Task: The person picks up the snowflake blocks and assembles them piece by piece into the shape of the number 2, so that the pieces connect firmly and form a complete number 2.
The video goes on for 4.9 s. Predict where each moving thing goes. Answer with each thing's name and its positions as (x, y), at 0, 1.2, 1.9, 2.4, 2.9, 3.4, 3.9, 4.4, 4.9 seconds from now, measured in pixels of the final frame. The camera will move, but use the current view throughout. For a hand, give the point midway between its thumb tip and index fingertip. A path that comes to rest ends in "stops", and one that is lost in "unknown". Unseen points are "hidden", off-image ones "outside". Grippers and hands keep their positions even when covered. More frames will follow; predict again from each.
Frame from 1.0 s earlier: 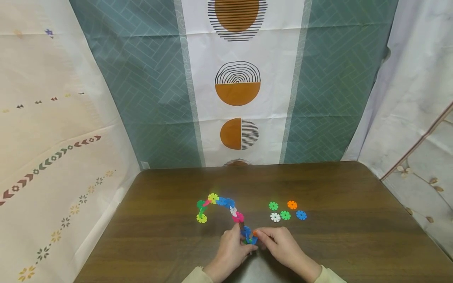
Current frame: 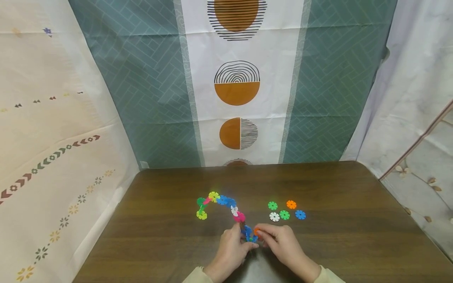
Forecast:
white snowflake block: (275, 217) (275, 217) (273, 218) (275, 218) (271, 221) (267, 222) (265, 223) stops
right hand: (253, 232) (268, 216) (271, 220) (271, 221) (268, 220) (262, 220) (258, 222) (258, 221) (274, 210)

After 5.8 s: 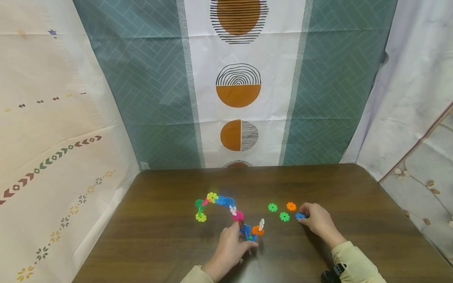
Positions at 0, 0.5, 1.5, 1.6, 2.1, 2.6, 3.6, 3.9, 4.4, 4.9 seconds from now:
blue snowflake block: (300, 216) (297, 213) (273, 217) (272, 217) (268, 220) (266, 221) (265, 219) (259, 217) stops
right hand: (298, 218) (292, 217) (272, 218) (270, 218) (265, 220) (263, 221) (264, 213) (278, 207) (281, 218) (284, 222)

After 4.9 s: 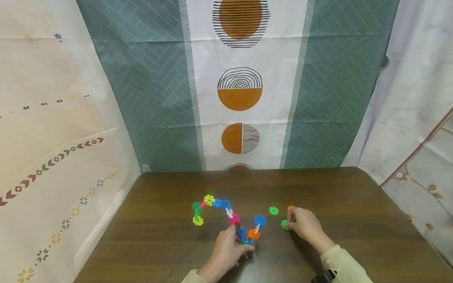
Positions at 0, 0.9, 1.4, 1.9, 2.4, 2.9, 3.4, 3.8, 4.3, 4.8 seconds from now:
green snowflake block: (285, 225) (273, 214) (271, 217) (271, 218) (270, 218) (268, 215) stops
orange snowflake block: (290, 208) (290, 208) (290, 208) (290, 208) (290, 208) (290, 208) (293, 209) (295, 212) (282, 207) (274, 207)
right hand: (286, 225) (271, 211) (269, 214) (268, 215) (267, 211) (284, 207) (289, 212) (292, 214) (281, 207) (273, 207)

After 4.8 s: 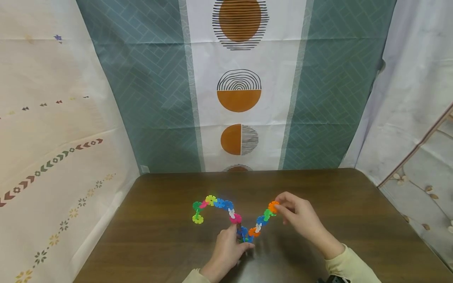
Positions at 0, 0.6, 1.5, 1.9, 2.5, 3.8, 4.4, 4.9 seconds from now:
green snowflake block: (273, 214) (273, 214) (273, 214) (273, 214) (273, 214) (283, 207) (282, 206) (281, 210)
right hand: (272, 207) (270, 211) (269, 209) (272, 202) (274, 211) (282, 206) (279, 203) (277, 207)

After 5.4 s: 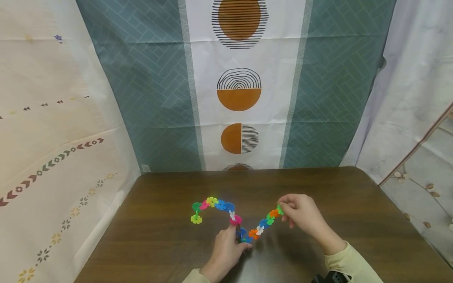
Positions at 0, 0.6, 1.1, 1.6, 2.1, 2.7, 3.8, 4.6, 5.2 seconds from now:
multicolored snowflake block chain: (236, 220) (235, 222) (233, 220) (233, 220) (234, 221) (234, 217) (241, 221) (249, 226) (255, 229)
orange snowflake block: (254, 233) (254, 234) (252, 233) (253, 232) (253, 233) (254, 232) (250, 250) (251, 256) (254, 257)
white snowflake block: (260, 230) (260, 230) (258, 230) (258, 229) (259, 229) (259, 228) (258, 248) (260, 255) (262, 256)
blue snowflake block: (264, 224) (265, 225) (263, 224) (263, 223) (264, 224) (264, 222) (266, 245) (268, 255) (270, 257)
green snowflake block: (270, 219) (270, 219) (269, 219) (268, 218) (269, 219) (270, 217) (273, 242) (275, 253) (278, 256)
orange snowflake block: (274, 214) (275, 214) (274, 212) (273, 211) (273, 211) (275, 210) (280, 238) (283, 253) (286, 255)
green snowflake block: (280, 210) (281, 210) (280, 206) (280, 204) (278, 206) (281, 206) (286, 236) (290, 251) (294, 254)
left hand: (246, 239) (245, 239) (244, 238) (244, 238) (245, 238) (244, 238) (241, 252) (241, 253) (246, 251)
right hand: (276, 206) (276, 206) (275, 201) (276, 208) (275, 208) (279, 208) (282, 233) (286, 251) (289, 255)

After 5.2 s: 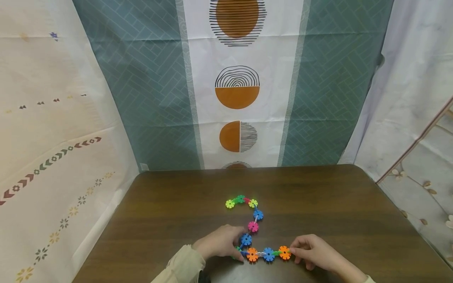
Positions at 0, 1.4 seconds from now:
left hand: (244, 249) (208, 217)
right hand: (288, 252) (297, 215)

